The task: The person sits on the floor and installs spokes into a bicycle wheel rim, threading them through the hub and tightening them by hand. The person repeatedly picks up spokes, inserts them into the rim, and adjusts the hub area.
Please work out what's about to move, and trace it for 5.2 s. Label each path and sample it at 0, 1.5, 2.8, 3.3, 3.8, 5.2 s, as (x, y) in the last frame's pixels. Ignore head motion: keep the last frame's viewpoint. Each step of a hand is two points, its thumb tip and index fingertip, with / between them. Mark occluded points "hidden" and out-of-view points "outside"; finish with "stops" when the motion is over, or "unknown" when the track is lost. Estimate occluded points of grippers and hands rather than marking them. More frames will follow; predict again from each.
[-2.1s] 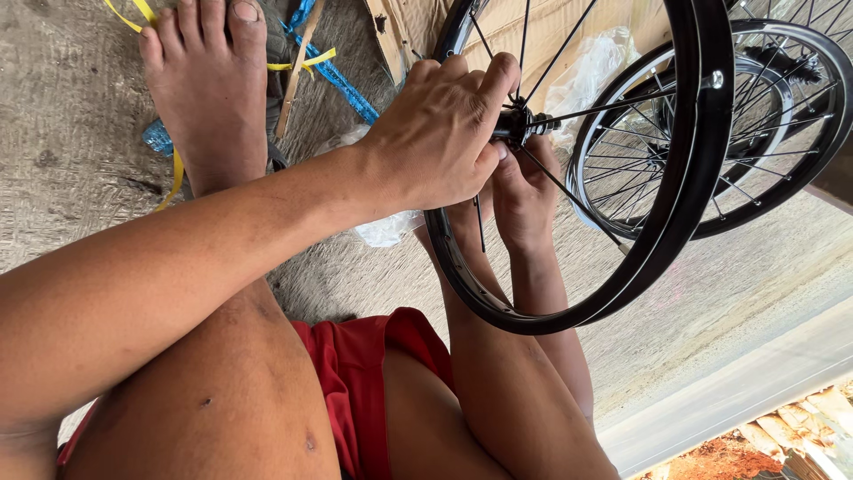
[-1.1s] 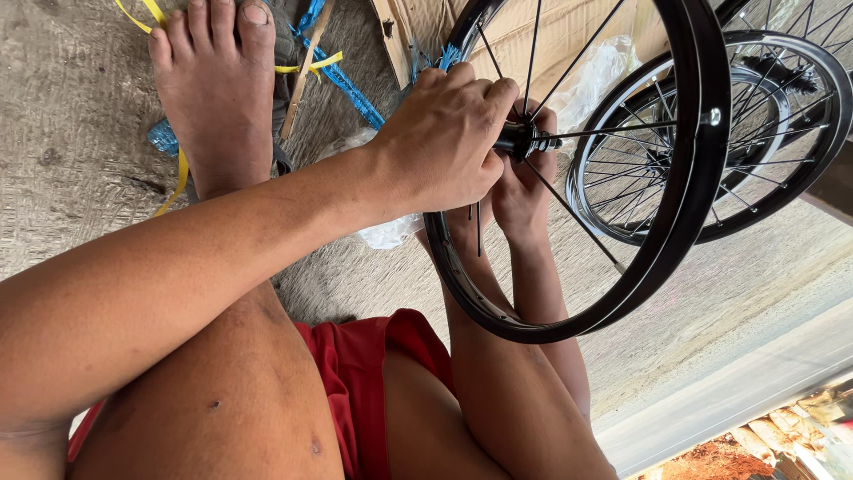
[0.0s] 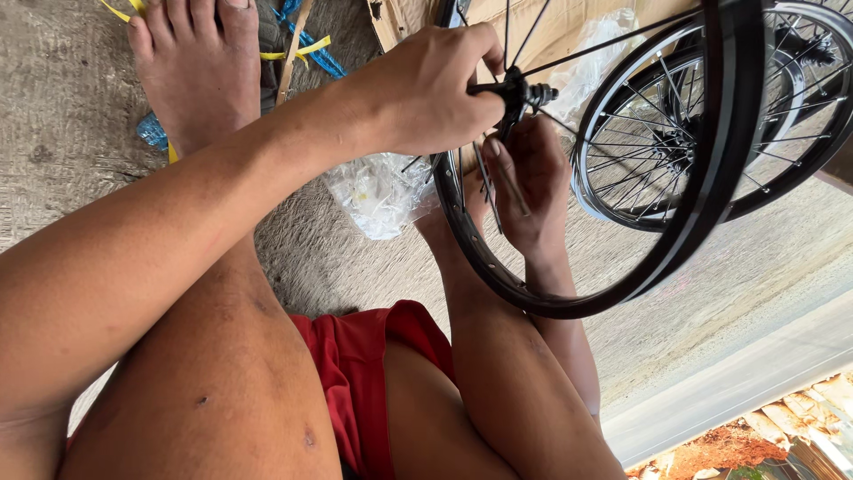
black partly spoked bicycle wheel: (560, 101) (545, 108) (555, 102) (556, 134) (547, 133) (540, 144)
left hand: (477, 106)/(482, 70) (462, 127)/(474, 69) (548, 181)/(544, 173) (558, 215)/(548, 209) (576, 349)/(550, 232) (550, 335)/(534, 259)
right hand: (490, 139)/(501, 140) (486, 132)/(497, 129) (667, 263)/(596, 228) (718, 266)/(651, 243) (722, 242)/(643, 220) (496, 5)/outside

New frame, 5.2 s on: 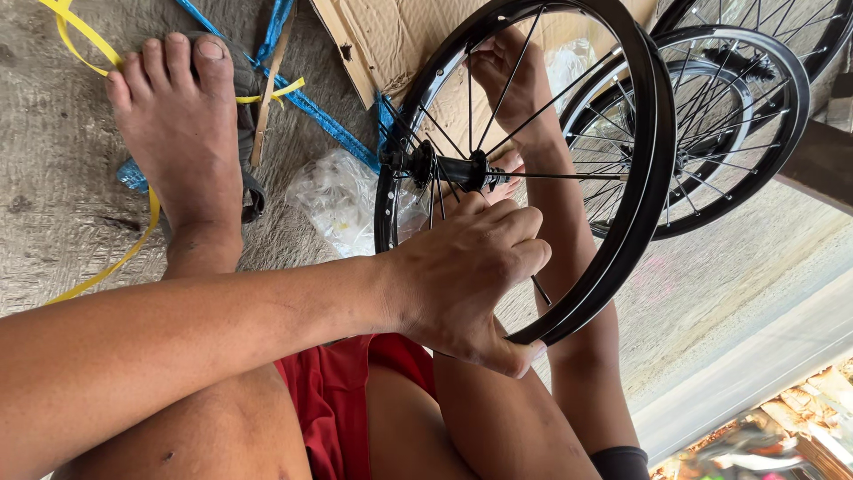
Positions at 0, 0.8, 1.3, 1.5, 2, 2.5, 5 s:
black partly spoked bicycle wheel: (507, 176) (501, 189) (525, 206) (522, 210) (522, 220) (537, 208) (524, 191)
left hand: (528, 358)/(509, 284) (498, 369)/(485, 298) (508, 403)/(500, 326) (513, 406)/(506, 332) (526, 417)/(527, 336) (544, 411)/(543, 325) (530, 354)/(533, 288)
right hand: (459, 47)/(459, 35) (439, 101)/(436, 75) (470, 112)/(473, 88) (469, 113)/(469, 110) (462, 119)/(463, 109) (464, 105)/(465, 97) unknown

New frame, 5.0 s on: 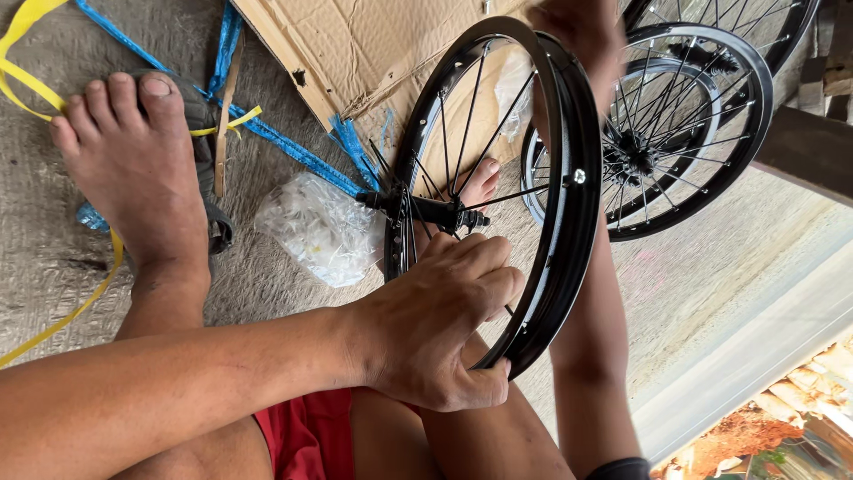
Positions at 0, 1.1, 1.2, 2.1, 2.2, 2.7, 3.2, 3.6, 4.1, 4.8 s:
black partly spoked bicycle wheel: (480, 211) (475, 201) (474, 202) (476, 193) (475, 194) (477, 195) stops
left hand: (495, 379)/(497, 308) (533, 373)/(505, 298) (533, 376)/(507, 294) (537, 370)/(518, 278) (536, 369)/(516, 282) (545, 368)/(512, 294) (544, 369)/(513, 295) (540, 370)/(514, 295) stops

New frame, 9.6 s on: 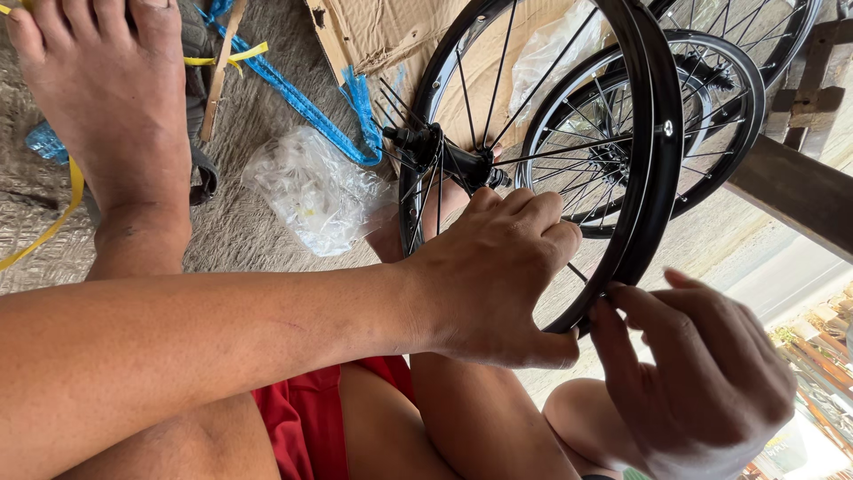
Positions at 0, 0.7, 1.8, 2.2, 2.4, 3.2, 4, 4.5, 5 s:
black partly spoked bicycle wheel: (517, 167) (516, 164) (522, 167) (528, 166) (549, 174) (544, 170) (538, 165) (532, 170) (532, 172)
small silver spoke nipple: (604, 296) hidden hidden hidden (590, 277) (611, 266) (621, 265) stops
left hand: (563, 351)/(540, 269) (563, 350)/(537, 266) (562, 348)/(535, 265) (549, 366)/(553, 250) (496, 294)/(552, 208) (476, 178)/(483, 164) (505, 141)/(512, 130) unknown
right hand: (595, 302)/(622, 283) (589, 295)/(618, 280) (605, 316)/(612, 278) (634, 314)/(603, 267) (642, 314)/(606, 266) (661, 306)/(621, 254) (663, 312)/(634, 252) stops

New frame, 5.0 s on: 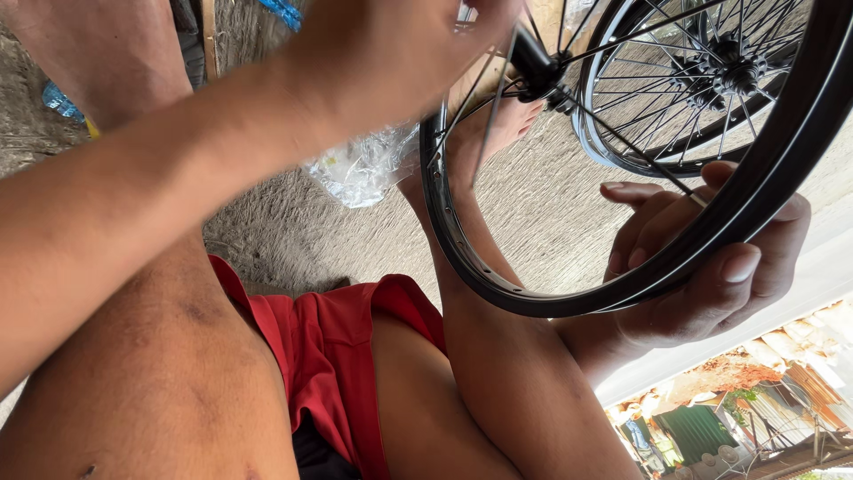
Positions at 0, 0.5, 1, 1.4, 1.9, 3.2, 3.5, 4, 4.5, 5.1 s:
black partly spoked bicycle wheel: (580, 80) (568, 76) (580, 86) (581, 90) (581, 81) (573, 75) (570, 73) (571, 78) (563, 90) (550, 85)
small silver spoke nipple: (698, 201) (668, 213) (690, 209) (696, 211) (696, 207) (696, 203) (693, 205) (682, 215) (666, 227) (667, 216)
left hand: (522, 36)/(503, 45) (459, 162)/(456, 157) (434, 82)/(423, 89) (438, 214)/(462, 196) (445, 201)/(463, 99) (513, 172)/(509, 79) (502, 165)/(498, 85) (491, 157)/(496, 87) (468, 130)/(488, 94) (472, 133)/(466, 83)
right hand: (756, 265)/(714, 189) (733, 280)/(704, 194) (745, 277)/(719, 197) (750, 275)/(717, 200) (754, 269)/(717, 196) (742, 266)/(720, 199) (737, 267)/(731, 195) (723, 265)/(720, 197) (719, 269)/(715, 203) (704, 267)/(704, 202)

